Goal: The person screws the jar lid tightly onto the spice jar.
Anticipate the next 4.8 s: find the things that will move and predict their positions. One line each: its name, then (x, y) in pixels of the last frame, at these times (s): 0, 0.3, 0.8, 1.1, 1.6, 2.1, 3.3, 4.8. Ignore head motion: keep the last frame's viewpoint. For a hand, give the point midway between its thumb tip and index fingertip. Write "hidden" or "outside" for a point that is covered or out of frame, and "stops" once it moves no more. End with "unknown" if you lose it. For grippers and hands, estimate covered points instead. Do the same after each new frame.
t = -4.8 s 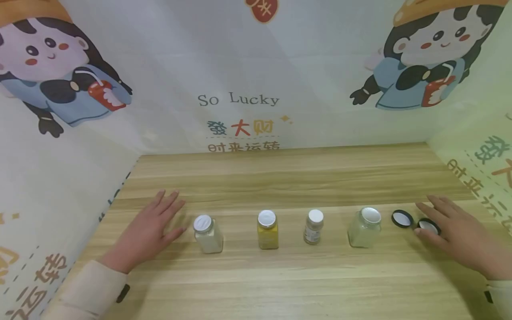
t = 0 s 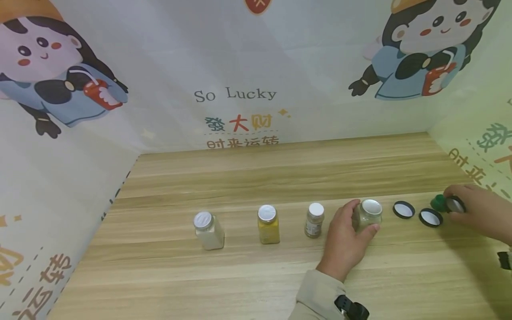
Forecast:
black jar lid: hidden (438, 198) (412, 192) (396, 197) (387, 199) (383, 191) (376, 203) (372, 208)

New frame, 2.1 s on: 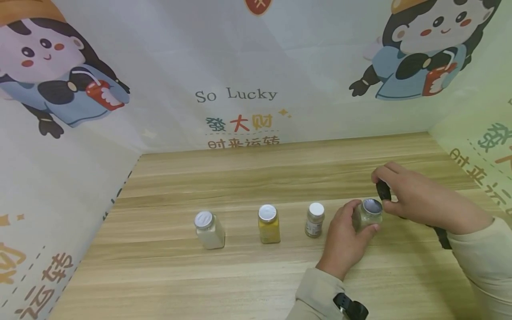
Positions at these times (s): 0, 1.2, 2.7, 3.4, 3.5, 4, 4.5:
black jar lid: (383, 191) (376, 203) (372, 208) stops
right hand: (361, 192) (356, 202) (351, 207) stops

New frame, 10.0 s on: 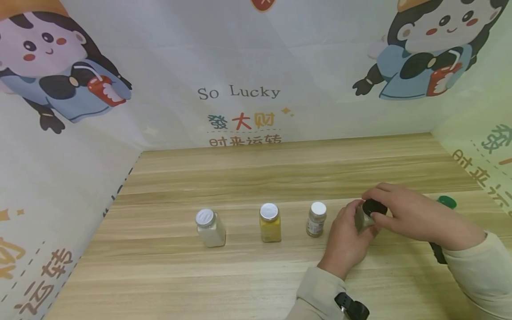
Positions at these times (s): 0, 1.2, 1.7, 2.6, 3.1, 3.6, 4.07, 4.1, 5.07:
left hand: (357, 207) (356, 207) (356, 207) (357, 208) (351, 203) (322, 199) (308, 203) (308, 203) (307, 209)
right hand: (352, 206) (351, 207) (354, 208) (353, 207) (352, 207) (352, 207) (351, 207) (352, 206) (414, 189)

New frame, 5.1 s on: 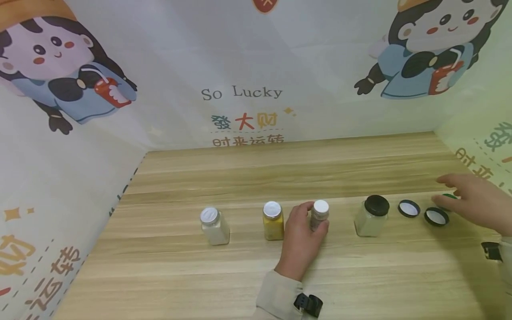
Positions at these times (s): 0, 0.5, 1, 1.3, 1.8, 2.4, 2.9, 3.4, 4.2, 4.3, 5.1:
green jar lid: (448, 199) (446, 200) (450, 197) (440, 189) (378, 187) (327, 205) (325, 202) (323, 200) (319, 210) stops
right hand: (416, 187) (424, 198) (429, 196) (415, 188) (356, 190) (313, 208) (308, 202) (312, 205) (307, 207) stops

